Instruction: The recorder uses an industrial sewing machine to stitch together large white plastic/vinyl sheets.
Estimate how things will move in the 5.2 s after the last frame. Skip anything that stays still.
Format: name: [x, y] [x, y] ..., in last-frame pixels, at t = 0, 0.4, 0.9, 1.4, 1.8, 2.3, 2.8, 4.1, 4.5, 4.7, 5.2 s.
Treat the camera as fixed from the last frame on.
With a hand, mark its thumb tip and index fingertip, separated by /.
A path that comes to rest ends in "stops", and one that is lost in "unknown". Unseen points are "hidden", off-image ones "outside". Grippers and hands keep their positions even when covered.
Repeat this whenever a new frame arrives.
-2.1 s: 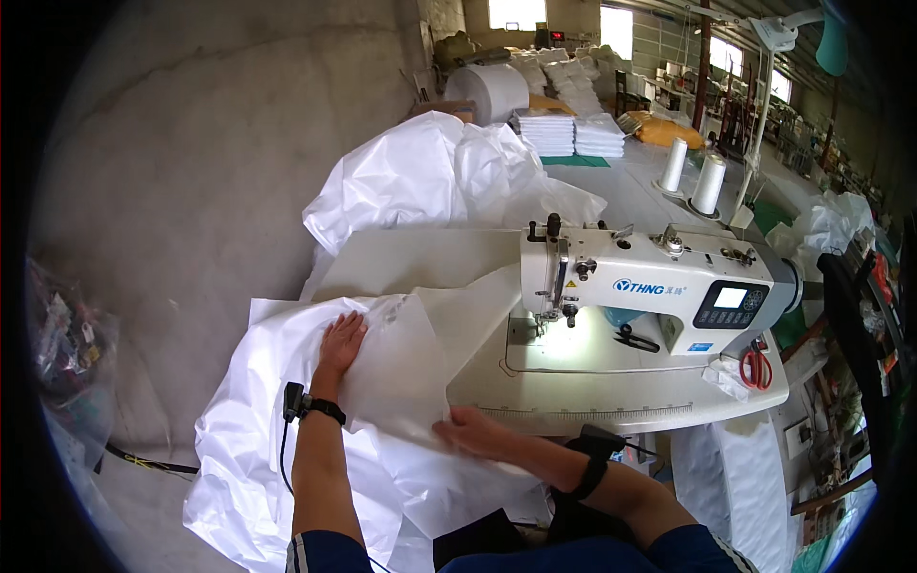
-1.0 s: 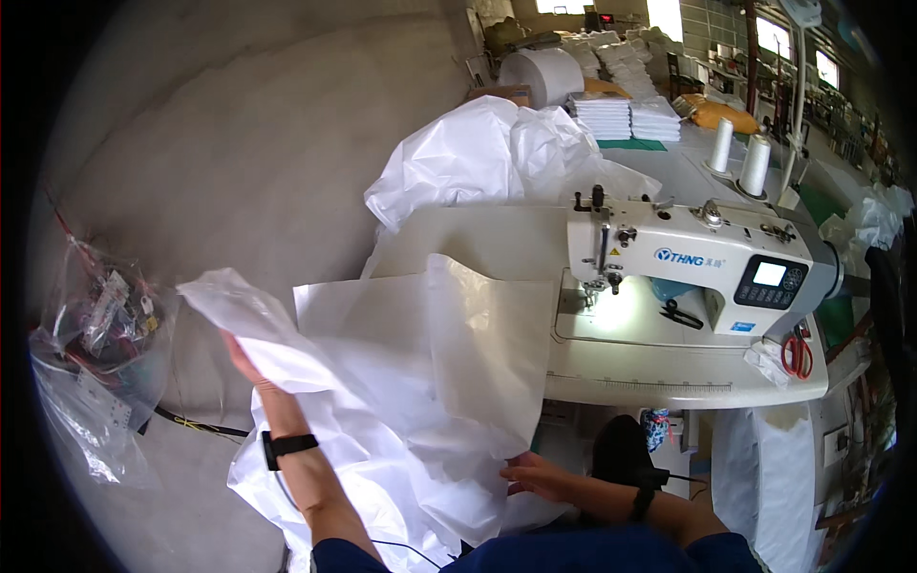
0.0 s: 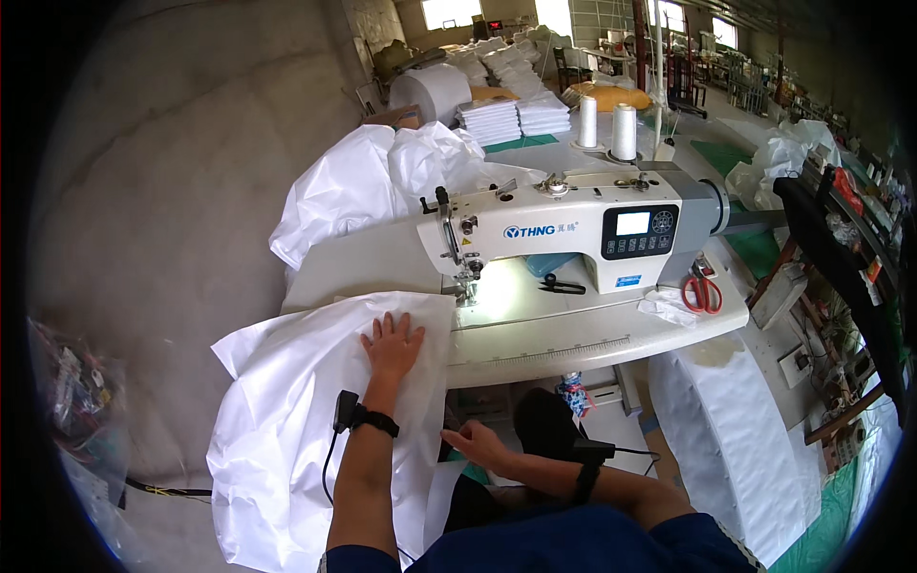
large white plastic sheet: [330, 415] [337, 414] [347, 402] [339, 412] [347, 410] [349, 421] [364, 417] [433, 332] [450, 339] [454, 344] [446, 344]
left hand: [422, 332]/[405, 315] [440, 309]/[427, 296] [423, 290]/[421, 283] [431, 301]/[422, 300] [446, 322]/[441, 317] [450, 329]/[443, 322] [454, 317]/[446, 311] [445, 278]/[438, 280] [442, 298]/[436, 303] [472, 292]/[466, 296] [459, 291]/[454, 294]
right hand: [442, 436]/[461, 440] [429, 409]/[430, 407] [457, 332]/[469, 313] [388, 450]/[386, 449] [384, 445]/[383, 456] [435, 465]/[434, 477] [458, 339]/[470, 332] [443, 416]/[433, 402] [457, 366]/[452, 366] [476, 300]/[472, 305] [466, 315]/[467, 309]

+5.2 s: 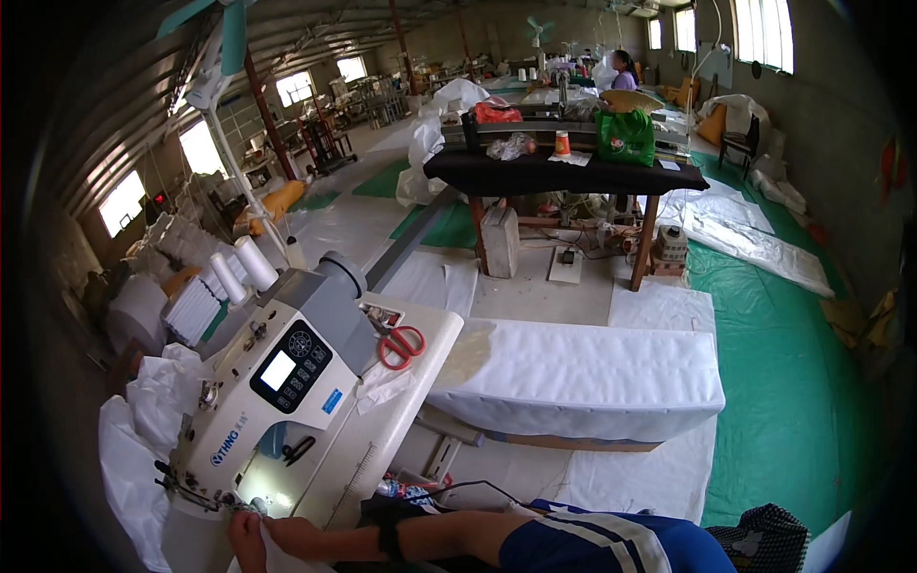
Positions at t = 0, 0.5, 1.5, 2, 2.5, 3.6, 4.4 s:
large white plastic sheet: [287, 560] [280, 565] hidden hidden hidden [276, 544] outside
left hand: [250, 518]/[250, 522] [261, 519]/[261, 525] [265, 518]/[264, 520] [265, 518]/[264, 520] [266, 519]/[265, 520] [252, 533]/[246, 526] [229, 549]/[223, 552]
right hand: [271, 531]/[268, 524] [287, 539]/[282, 531] [295, 548]/[296, 540] [295, 546]/[297, 540] [301, 547]/[302, 541] [288, 539]/[284, 531] outside

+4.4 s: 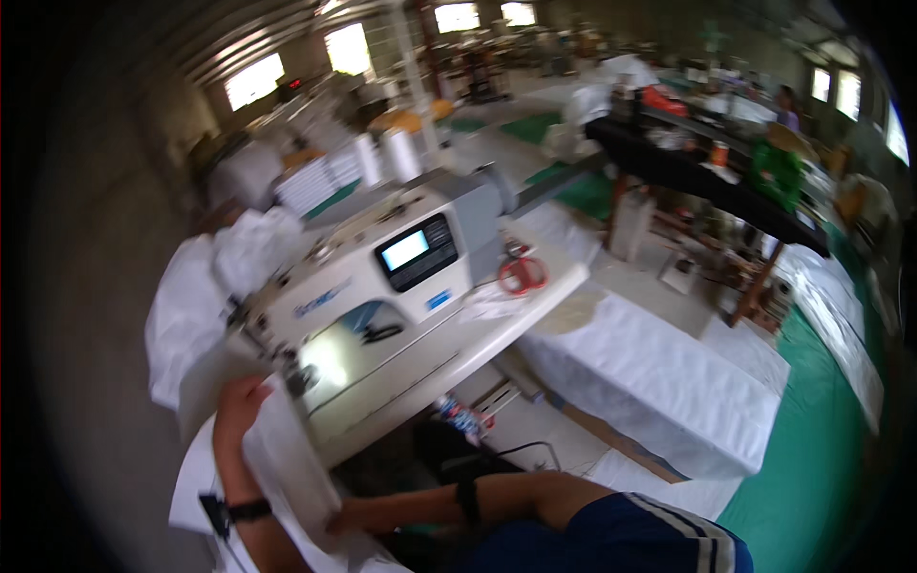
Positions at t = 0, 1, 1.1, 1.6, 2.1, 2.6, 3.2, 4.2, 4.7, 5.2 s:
large white plastic sheet: [265, 487] [294, 526] [294, 526] [293, 524] [297, 516] [294, 517] [289, 512] [284, 512] [281, 503] [281, 511]
left hand: [267, 393]/[258, 393] [317, 384]/[317, 390] [317, 383]/[318, 390] [314, 375]/[316, 383] [316, 369]/[320, 375] [321, 375]/[314, 381] [327, 393]/[322, 377] stops
right hand: [328, 534]/[314, 528] [331, 402]/[326, 382] [330, 403]/[325, 381] [349, 432]/[344, 430] [326, 382]/[328, 387] [337, 404]/[334, 394] [338, 408]/[336, 393] [341, 419]/[344, 416] [325, 347]/[323, 350] [319, 336]/[322, 351]

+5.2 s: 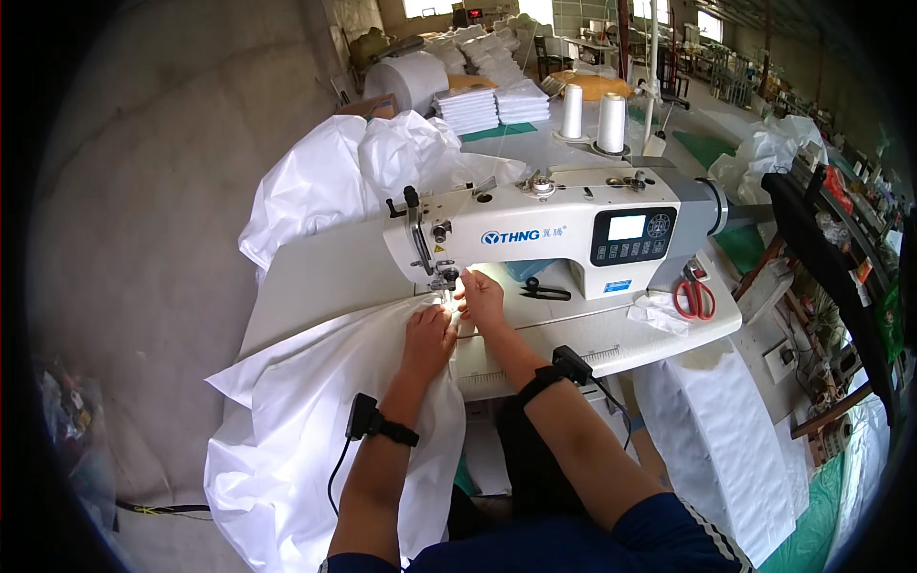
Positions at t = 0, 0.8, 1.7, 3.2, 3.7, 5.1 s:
large white plastic sheet: [337, 427] [351, 374] [375, 321] [326, 445] [319, 459] [319, 461]
left hand: [453, 330]/[449, 316] [437, 320]/[435, 313] [346, 340]/[338, 329] [367, 486]/[349, 472] [306, 491]/[298, 483] [425, 504]/[425, 498]
right hand: [463, 270]/[459, 285] [460, 309]/[455, 298] [413, 484]/[401, 467] [426, 521]/[429, 525] [418, 501]/[427, 507] [437, 517]/[447, 511]

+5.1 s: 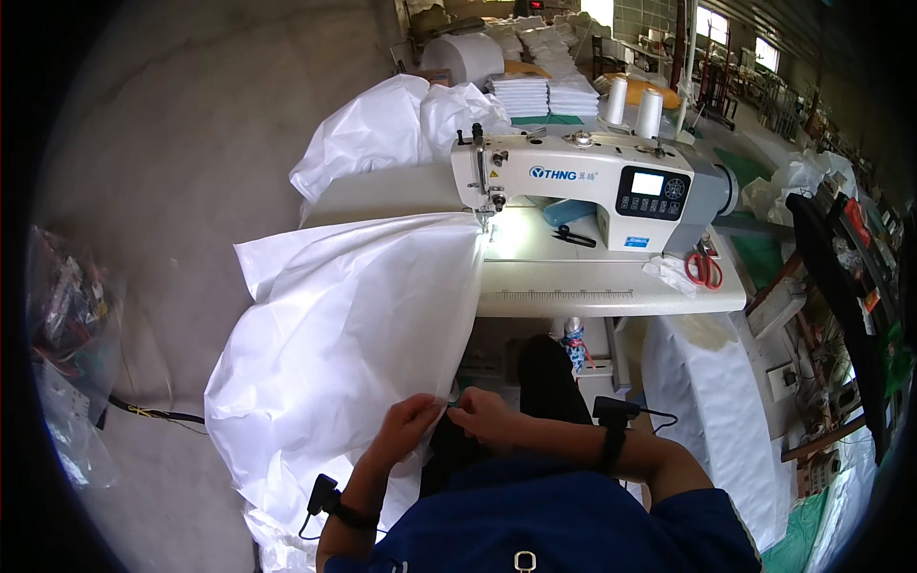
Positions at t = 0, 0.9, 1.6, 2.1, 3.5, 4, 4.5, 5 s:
large white plastic sheet: [344, 351] [344, 341] [360, 344] [360, 326] [362, 323] [370, 312] [362, 307] [363, 290]
left hand: [436, 408]/[436, 405] [431, 385]/[425, 386] [483, 398]/[475, 401] [465, 359]/[461, 365] [460, 324]/[458, 324] [405, 273]/[396, 259] [402, 246]/[396, 238] [371, 357]/[358, 338]
right hand: [444, 424]/[453, 425] [456, 352]/[458, 357] [485, 285]/[496, 279] [474, 305]/[485, 286] [481, 305]/[487, 285] [483, 279]/[488, 262] [488, 275]/[489, 291] [454, 355]/[447, 373]

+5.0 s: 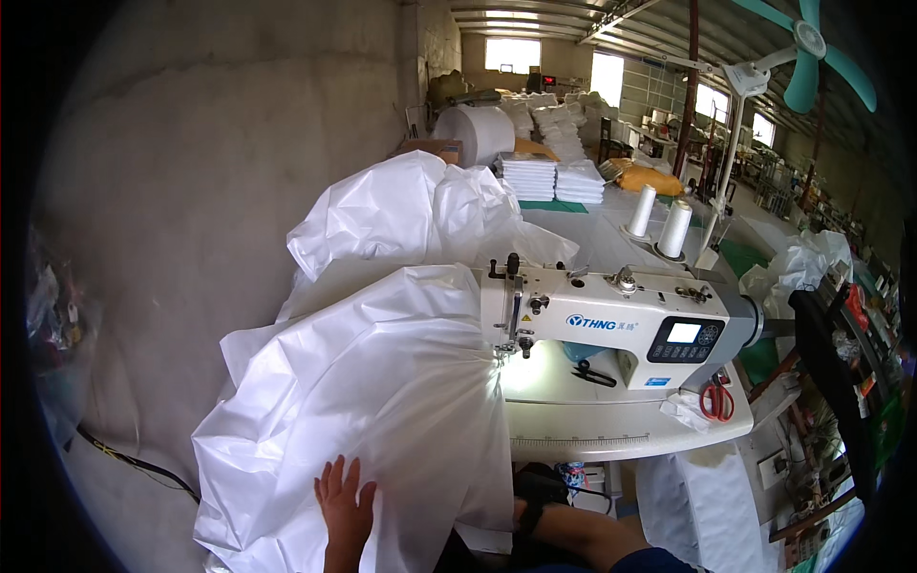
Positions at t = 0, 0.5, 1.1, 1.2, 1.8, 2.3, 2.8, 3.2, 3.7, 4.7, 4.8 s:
large white plastic sheet: [361, 408] [354, 360] [356, 366] [350, 371] [347, 410] [360, 434] [361, 431] [359, 427] [368, 432] [357, 439] [355, 447]
left hand: [369, 486]/[354, 464] [339, 375]/[330, 361] [318, 375]/[312, 356] [313, 378]/[307, 359] [357, 493]/[358, 479] [431, 527]/[417, 512] [307, 498]/[306, 489] [316, 486]/[306, 482] [372, 545]/[366, 541] [431, 544]/[431, 534] [442, 549]/[442, 541]
right hand: [456, 484]/[446, 500] [391, 375]/[393, 372] [409, 443]/[402, 408] [423, 468]/[416, 433] [458, 519]/[451, 521] [442, 533]/[431, 523] [449, 514]/[451, 493] [420, 448]/[417, 446] [390, 546]/[382, 552] [431, 531]/[433, 531] [438, 556]/[434, 559]

